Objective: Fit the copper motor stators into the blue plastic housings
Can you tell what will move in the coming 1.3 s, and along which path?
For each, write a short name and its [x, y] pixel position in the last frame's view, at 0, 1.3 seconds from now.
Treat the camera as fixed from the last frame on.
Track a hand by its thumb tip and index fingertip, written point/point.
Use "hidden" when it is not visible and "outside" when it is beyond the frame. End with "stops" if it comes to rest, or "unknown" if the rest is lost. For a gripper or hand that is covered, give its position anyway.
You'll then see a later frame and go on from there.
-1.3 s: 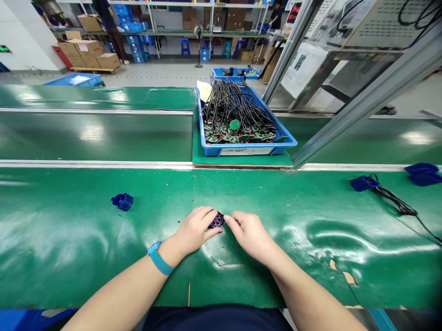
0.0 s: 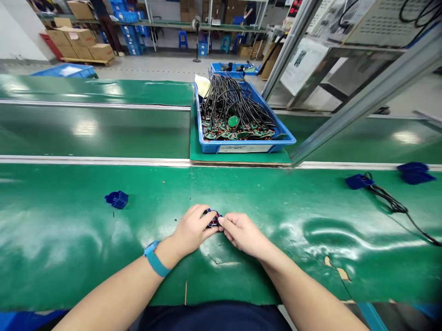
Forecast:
right hand: [218, 217]/[223, 231] [218, 216]/[221, 215]

